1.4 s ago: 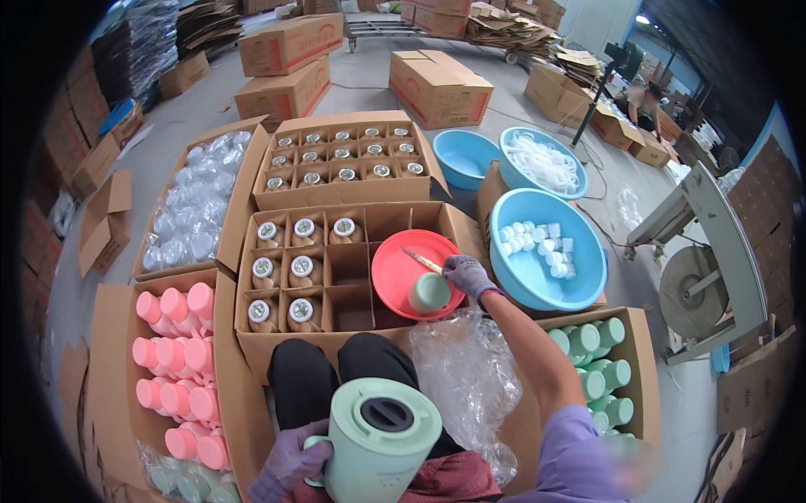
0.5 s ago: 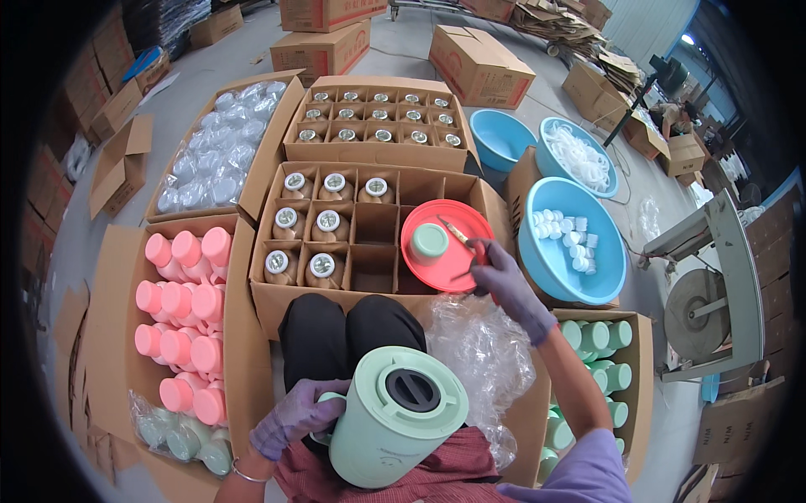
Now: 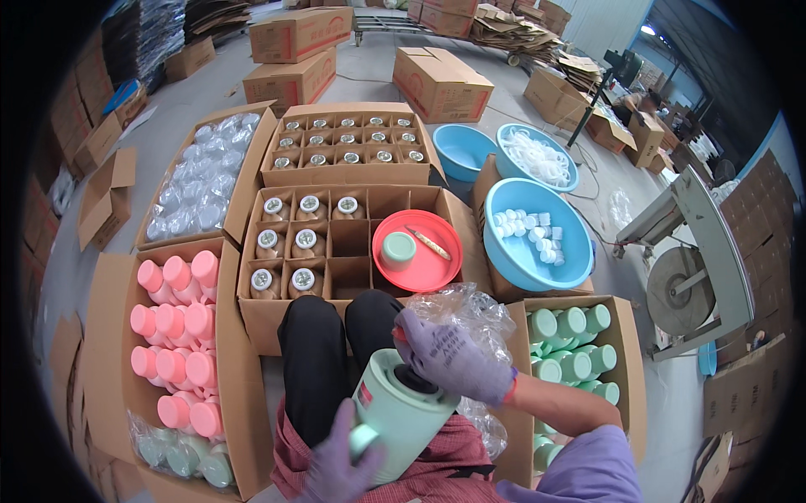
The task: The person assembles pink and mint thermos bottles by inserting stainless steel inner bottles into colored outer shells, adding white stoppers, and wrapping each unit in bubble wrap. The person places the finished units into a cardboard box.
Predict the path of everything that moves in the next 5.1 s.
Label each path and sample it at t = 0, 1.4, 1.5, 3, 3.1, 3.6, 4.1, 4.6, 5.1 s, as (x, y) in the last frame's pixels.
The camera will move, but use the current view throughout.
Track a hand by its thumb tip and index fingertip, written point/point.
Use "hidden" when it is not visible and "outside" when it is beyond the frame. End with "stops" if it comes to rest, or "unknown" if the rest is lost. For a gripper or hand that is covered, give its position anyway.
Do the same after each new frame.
mint thermos: (397, 421) (275, 324) (274, 326) (344, 389) (348, 393) (355, 413) stops
mint cup lid: (398, 249) (398, 249) (398, 249) (340, 269) (340, 285) (336, 344) stops
clear plastic bag: hidden hidden hidden hidden hidden (443, 326) (318, 144) (334, 211) (351, 297)
left hand: (383, 445)/(350, 400) (263, 374)/(260, 384) (265, 378)/(261, 388) (287, 389)/(289, 375) (292, 399)/(298, 386) (252, 331)/(257, 306) (291, 229)/(259, 188) (316, 266)/(313, 253) (296, 395)/(296, 373)
right hand: (398, 344)/(404, 333) (366, 328)/(377, 264) (357, 326)/(374, 258) (339, 253)/(321, 265) (331, 266)/(321, 269) (453, 285)/(455, 294) (417, 98)/(406, 106) (357, 214)/(358, 205) (412, 395)/(410, 387)

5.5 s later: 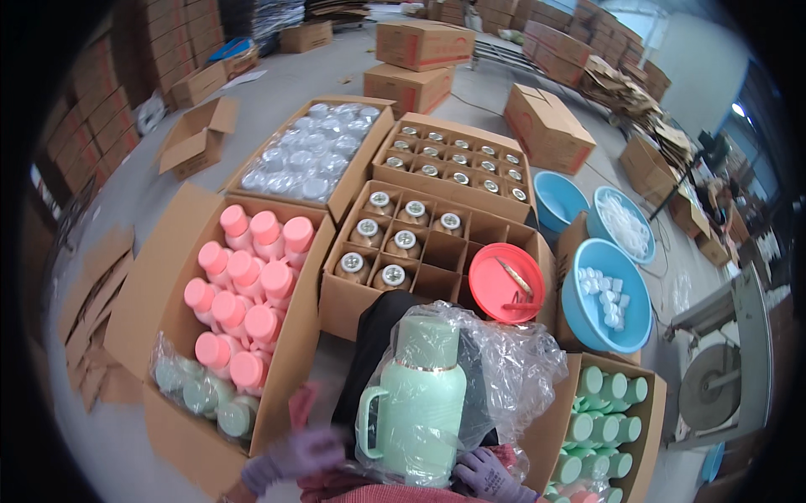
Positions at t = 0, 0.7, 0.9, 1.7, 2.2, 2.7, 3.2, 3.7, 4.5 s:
mint thermos: (419, 421) (160, 329) (167, 342) (193, 342) (208, 342) stops
mint cup lid: (427, 342) (122, 374) (137, 345) (166, 334) (184, 327) stops
clear plastic bag: (422, 390) (154, 339) (157, 345) (180, 338) (195, 333) stops
pink thermos: (228, 346) (228, 346) (228, 346) (201, 302) (484, 318) (431, 397) stops
pink cup lid: (213, 350) (213, 350) (213, 350) (164, 314) (345, 370) (504, 275) (531, 278) stops
pink thermos base with black center: hidden hidden hidden hidden (544, 261) (434, 350) (441, 349) (434, 345) (448, 315)
left hand: (346, 450)/(354, 433) (176, 372)/(174, 361) (180, 368)/(176, 364) (180, 339)/(139, 285) (311, 349)/(350, 364) (490, 272)/(481, 256) (435, 325)/(451, 318) (334, 339)/(372, 328) (333, 339)/(378, 286)
right hand: (455, 485)/(452, 472) (313, 383)/(298, 364) (356, 382)/(343, 366) (342, 337)/(341, 300) (572, 293)/(550, 281) (454, 383)/(456, 359) (457, 372)/(467, 365) (491, 340)/(492, 311) (499, 343)/(496, 300)

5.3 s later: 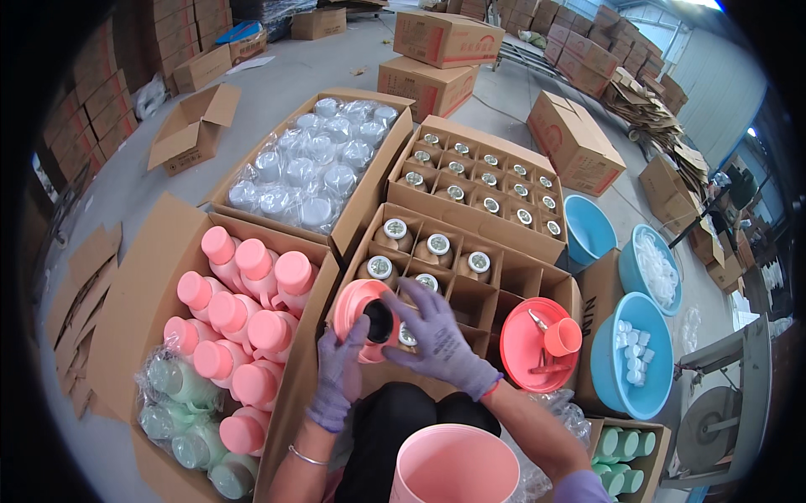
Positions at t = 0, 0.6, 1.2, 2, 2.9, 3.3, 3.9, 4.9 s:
pink thermos: (456, 475) (456, 475) (456, 475) (440, 500) outside (493, 478) (502, 485) outside
pink thermos base with black center: (368, 321) (360, 305) (378, 374) (466, 439) (547, 491) (560, 481) (570, 470) (462, 478)
silver inner bottle: (409, 334) (427, 321) (491, 437) hidden hidden hidden hidden hidden
left hand: (363, 325)/(367, 316) (384, 340)/(365, 300) (429, 410)/(442, 383) (466, 480)/(472, 447) outside/(437, 502) outside/(491, 502) (471, 500)/(478, 486) outside/(401, 486)
right hand: (386, 336)/(394, 283) (417, 336)/(436, 287) (516, 448)/(515, 369) (515, 425)/(487, 416) (548, 489)/(541, 466) (575, 446)/(547, 436) (570, 460)/(557, 433) outside/(477, 478)

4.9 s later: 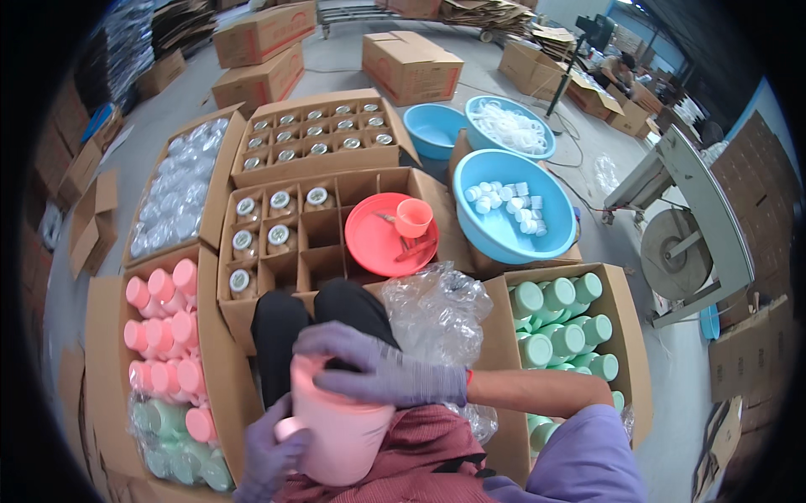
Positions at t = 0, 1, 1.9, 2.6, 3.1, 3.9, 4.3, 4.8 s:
pink thermos: (340, 428) (253, 282) (232, 266) (224, 309) (188, 293) (328, 406) stops
pink cup lid: (413, 218) (413, 218) (421, 220) (351, 279) (287, 228) (292, 332) stops
pink thermos base with black center: (338, 373) (186, 295) (174, 293) (148, 331) (134, 333) hidden hidden hidden
white stopper: hidden (375, 253) (320, 250) hidden hidden hidden hidden hidden
clear plastic bag: hidden hidden hidden hidden hidden (433, 293) (419, 200) (285, 189)
left hand: (305, 429)/(296, 402) (220, 337)/(239, 311) (218, 324)/(220, 321) (244, 368)/(262, 367) (210, 364)/(217, 367) (261, 431)/(273, 422) (263, 272)/(260, 235) (270, 223)/(276, 219)
right hand: (325, 384)/(304, 352) (367, 266)/(383, 234) (412, 239)/(420, 231) (352, 255)/(340, 234) (293, 273)/(296, 170) (421, 280)/(432, 264) (419, 132)/(419, 141) (291, 210)/(312, 167)

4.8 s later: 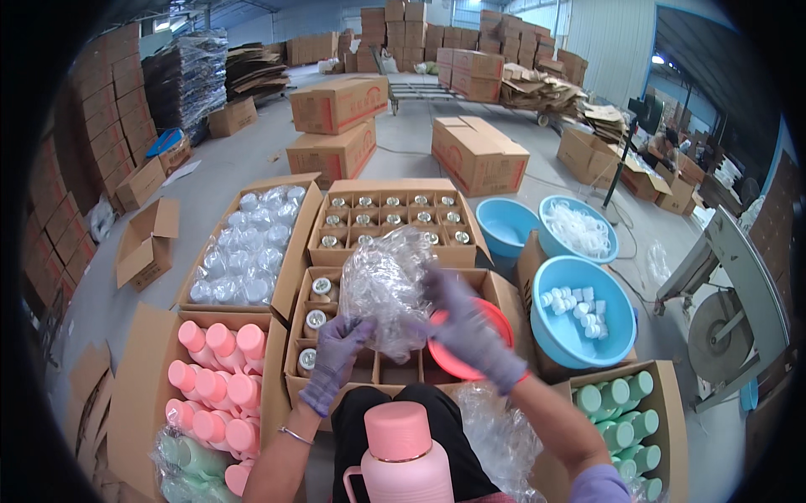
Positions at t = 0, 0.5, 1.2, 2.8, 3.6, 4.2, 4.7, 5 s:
pink thermos: (408, 480) (408, 480) outside outside hidden hidden hidden hidden
pink cup lid: (398, 430) (398, 430) (379, 432) outside hidden hidden hidden hidden
clear plastic bag: (388, 289) (370, 362) (372, 479) outside hidden hidden hidden hidden
mint thermos: hidden hidden outside hidden (417, 484) (428, 479) stops
mint cup lid: hidden hidden outside hidden (488, 352) stops
mint thermos base with black center: hidden hidden hidden hidden (426, 453) (403, 442) stops
left hand: (371, 320)/(375, 315) (332, 382)/(334, 369) (312, 486)/(303, 455) outside (371, 406)/(390, 423) (330, 449)/(363, 439) (307, 453)/(336, 427) (295, 454)/(320, 410)
right hand: (401, 317)/(422, 275) (444, 366)/(444, 362) outside unknown

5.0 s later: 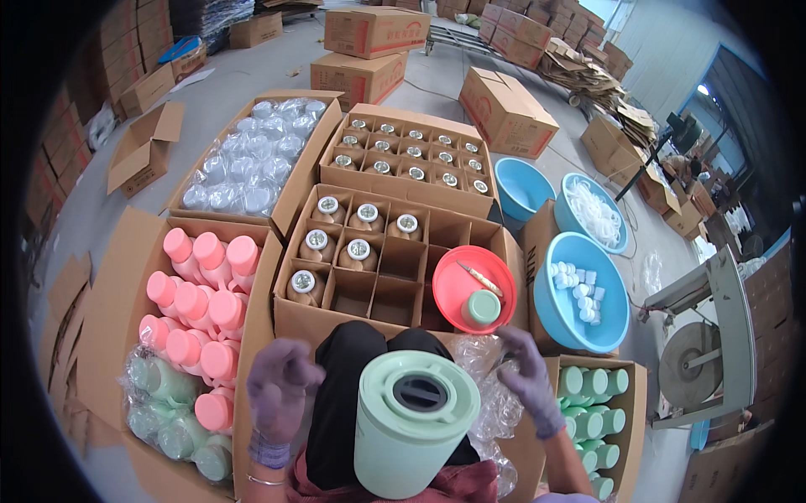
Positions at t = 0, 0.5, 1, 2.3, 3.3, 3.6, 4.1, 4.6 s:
mint thermos: (408, 440) (408, 440) (408, 440) (408, 440) (400, 444) (428, 460) (441, 441) (440, 444)
mint thermos base with black center: (419, 394) (352, 266) (313, 239) (339, 357) (419, 400) (496, 439) (529, 450) (521, 427)
silver inner bottle: (405, 226) (405, 226) (405, 225) (408, 397) hidden hidden hidden hidden
left hand: (292, 395)/(323, 343) (344, 265)/(343, 263) (301, 244)/(306, 245) (331, 363)/(351, 342) (400, 381)/(417, 361) (411, 469)/(413, 451) (418, 455)/(435, 439) (412, 434)/(420, 421)
right hand: (477, 384)/(478, 334) (381, 296)/(403, 251) (394, 239)/(398, 224) (420, 394)/(408, 362) (451, 450)/(430, 418) (483, 455)/(489, 417) (520, 405)/(498, 392) (523, 413)/(510, 378)

